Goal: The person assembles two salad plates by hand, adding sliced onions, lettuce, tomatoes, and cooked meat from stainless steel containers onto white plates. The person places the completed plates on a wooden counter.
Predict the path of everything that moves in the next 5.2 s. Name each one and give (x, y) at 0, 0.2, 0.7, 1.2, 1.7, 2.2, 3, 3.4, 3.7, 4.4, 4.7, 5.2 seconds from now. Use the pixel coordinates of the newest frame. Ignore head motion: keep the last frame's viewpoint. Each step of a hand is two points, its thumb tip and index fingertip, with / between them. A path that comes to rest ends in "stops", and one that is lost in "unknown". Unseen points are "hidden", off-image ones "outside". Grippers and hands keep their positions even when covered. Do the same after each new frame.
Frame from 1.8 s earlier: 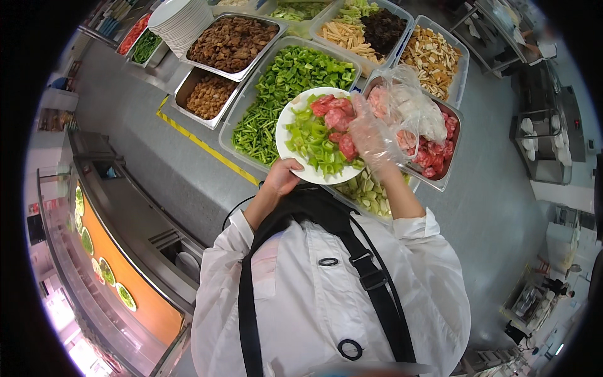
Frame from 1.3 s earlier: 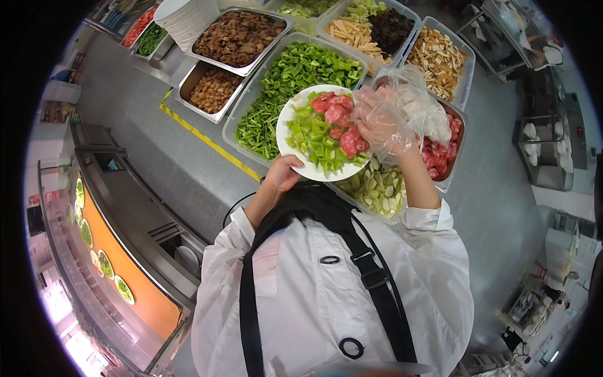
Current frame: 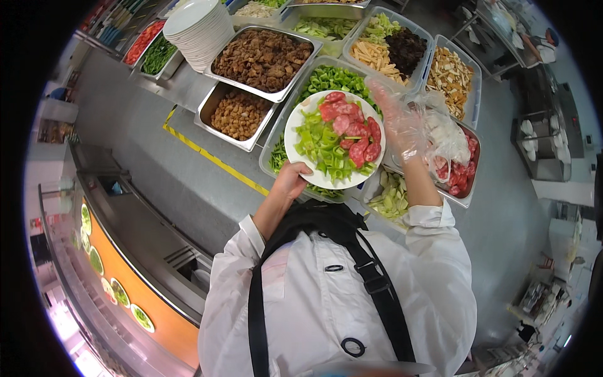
white plate with green peppers and sausage: (334, 139) (332, 136) (331, 115) (324, 103) (324, 97) (336, 102) (334, 106) (319, 109) (281, 128) (160, 235) (150, 269) (144, 302)
handful of black wood ear mushrooms: hidden hidden hidden (407, 45) (413, 29) (312, 83) (304, 91) (297, 95) (256, 119) (153, 249) (151, 283) (151, 316)
handful of red sausage slices: (364, 151) (359, 151) (355, 132) (352, 111) (353, 102) (366, 109) (365, 117) (351, 111) (313, 126) (164, 215) (145, 249) (135, 289)
left hand: (308, 171)/(314, 149) (302, 164)/(310, 144) (303, 143)/(308, 123) (305, 133)/(303, 116) (306, 125)/(307, 111) (316, 125)/(321, 110) (311, 132)/(319, 113) (296, 140)/(301, 120) (263, 166)/(265, 144) (178, 261)/(171, 249) (168, 283)/(162, 276) (159, 308)/(155, 303)
right hand: (384, 96)/(375, 81) (345, 104)/(340, 90) (380, 48)/(383, 39) (406, 54)/(409, 48) (403, 28)/(403, 25) (323, 78)/(306, 74) (309, 83)/(298, 78) (341, 49)/(332, 38) (303, 61)/(299, 52) (171, 197)/(168, 208) (145, 235)/(147, 244) (127, 276)/(133, 282)

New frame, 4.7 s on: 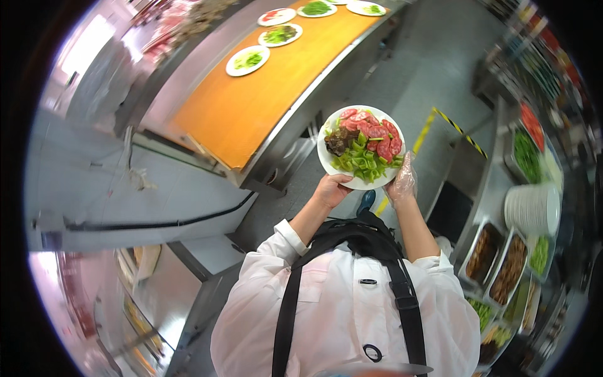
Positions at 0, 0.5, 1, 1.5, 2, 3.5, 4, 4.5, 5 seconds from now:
white plate with green peppers and sausage: (361, 147) (293, 93) (246, 103) (224, 119) (218, 121) hidden hidden hidden hidden
handful of black wood ear mushrooms: (339, 140) (277, 111) (239, 121) (221, 133) (214, 135) hidden hidden hidden hidden
handful of red sausage slices: (388, 148) (315, 94) (257, 94) (231, 107) hidden hidden hidden hidden hidden
left hand: (347, 177)/(351, 162) (296, 134)/(297, 124) (261, 127)/(259, 124) (239, 132)/(237, 131) (229, 132)/(229, 130) (410, 218)/(410, 220) (423, 251)/(422, 251) (416, 228)/(414, 229) (404, 274)/(404, 271)
right hand: (405, 154)/(390, 147) (333, 86)/(322, 91) (345, 85)/(338, 95) (378, 110)/(371, 116) (370, 118)/(363, 121) (372, 335)/(373, 331) (377, 356)/(378, 353) outside outside

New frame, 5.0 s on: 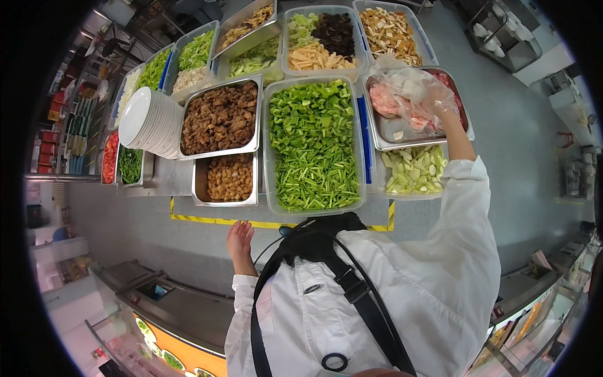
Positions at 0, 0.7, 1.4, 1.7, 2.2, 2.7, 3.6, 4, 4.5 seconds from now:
clear plastic bag of pale food: (407, 87) (410, 89) (410, 89) (405, 86) (444, 57) (412, 125) (336, 77) (333, 83) (319, 84)
left hand: (238, 224)/(238, 223) (251, 219)/(252, 218) (253, 222)/(253, 221) (254, 214)/(255, 213) (256, 204)/(257, 203) (257, 201)/(255, 198) (246, 204)/(244, 201) (242, 213)/(240, 210) (165, 165)/(162, 165)
right hand: (425, 94)/(425, 83) (414, 126)/(416, 123) (438, 100)/(436, 90) (418, 83)/(415, 78) (466, 43)/(463, 35) (442, 93)/(439, 82) (363, 43)/(361, 43) (348, 66)/(355, 59) (365, 56)/(380, 36)

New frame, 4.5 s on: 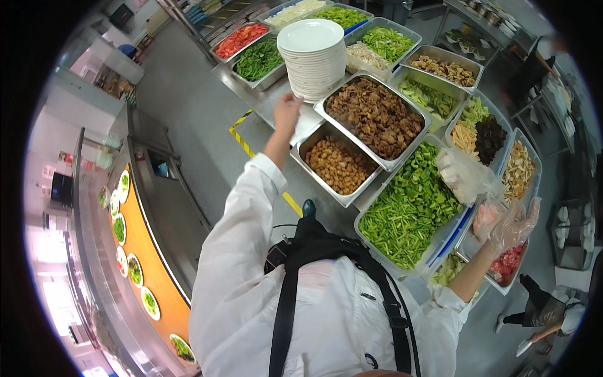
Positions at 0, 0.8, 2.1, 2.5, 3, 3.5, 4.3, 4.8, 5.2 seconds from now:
white plate with onions and green peppers: (310, 36) (314, 37) (219, 29) (221, 29) (232, 23) (255, 19) (261, 18) (253, 21) (262, 19)
handful of sliced white onions: hidden hidden hidden hidden (294, 37) (278, 13) (270, 23) (260, 28) (270, 27)
left hand: (300, 99)/(294, 95) (293, 44)/(289, 47) (211, 45)/(219, 42) (207, 48)/(215, 47) (218, 40)/(227, 40) (244, 32)/(253, 32) (250, 29)/(260, 29) (240, 34)/(249, 34) (248, 32)/(258, 32)
right hand: (516, 200)/(531, 199) (413, 167)/(424, 161) (274, 35)/(284, 28) (283, 30)/(294, 23) (288, 38)/(294, 33) (274, 12)/(276, 9) (278, 0)/(280, 2) (293, 15)/(305, 11) (310, 42)/(327, 32)

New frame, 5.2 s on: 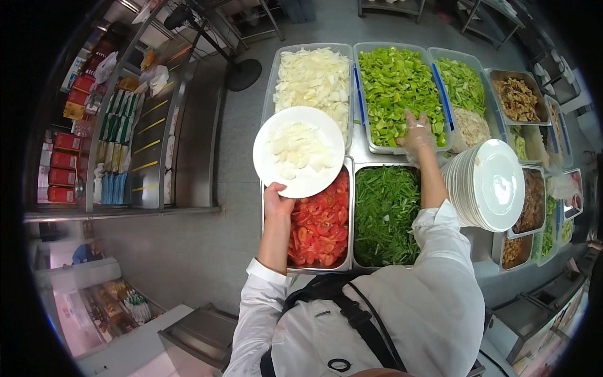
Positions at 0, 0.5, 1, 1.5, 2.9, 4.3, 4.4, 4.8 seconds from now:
white plate with onions and green peppers: (299, 152) (354, 139) (375, 127) (321, 139) (374, 130) (410, 250) (415, 255) (423, 270)
handful of sliced white onions: (301, 148) (357, 135) (368, 136) hidden hidden hidden hidden hidden
handful of chopped green peppers: (413, 118) (413, 104) (363, 113) (324, 137) (369, 132) (411, 249) (415, 255) (424, 268)
left hand: (282, 184)/(281, 166) (333, 161)/(332, 144) (352, 148)/(353, 132) (300, 167)/(299, 151) (351, 152)/(353, 134) (379, 262)/(380, 247) (384, 268)/(386, 253) (388, 280)/(394, 263)
right hand: (403, 140)/(409, 111) (405, 108)/(412, 95) (371, 122)/(374, 99) (368, 101)/(364, 83) (374, 123)/(371, 98) (464, 248)/(467, 225) (458, 257)/(464, 234) (477, 316)/(494, 296)

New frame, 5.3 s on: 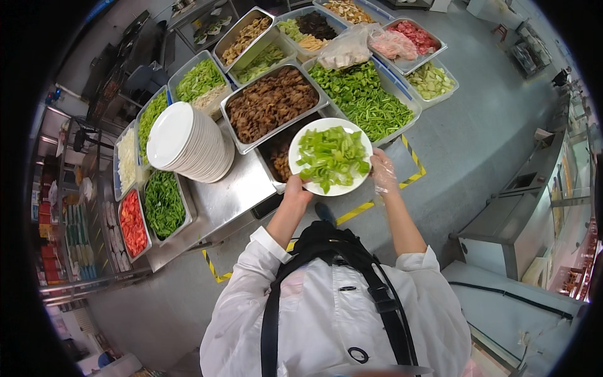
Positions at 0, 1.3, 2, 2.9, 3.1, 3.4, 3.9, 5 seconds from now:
white plate with onions and green peppers: (331, 156) (336, 135) (332, 138) (272, 112) (274, 110) (291, 92) stops
clear plastic bag of pale food: (347, 48) (347, 48) (347, 48) (333, 48) (340, 46) (348, 49) (346, 53) (342, 62)
handful of chopped green peppers: (332, 156) (338, 135) (333, 138) (272, 111) (274, 108) (290, 91) stops
left hand: (309, 175)/(308, 159) (334, 163)/(328, 158) (328, 168)/(320, 163) (272, 133)/(271, 132) (268, 139)/(264, 142) (333, 85)/(317, 73) (363, 81)/(347, 70) (360, 92)/(358, 94)
right hand: (371, 154)/(366, 149) (367, 112)/(368, 115) (359, 105)/(360, 108) (344, 44)/(345, 44) (358, 48)/(358, 45) (365, 77)/(363, 74) (418, 50)/(417, 48) (310, 62)/(303, 62)

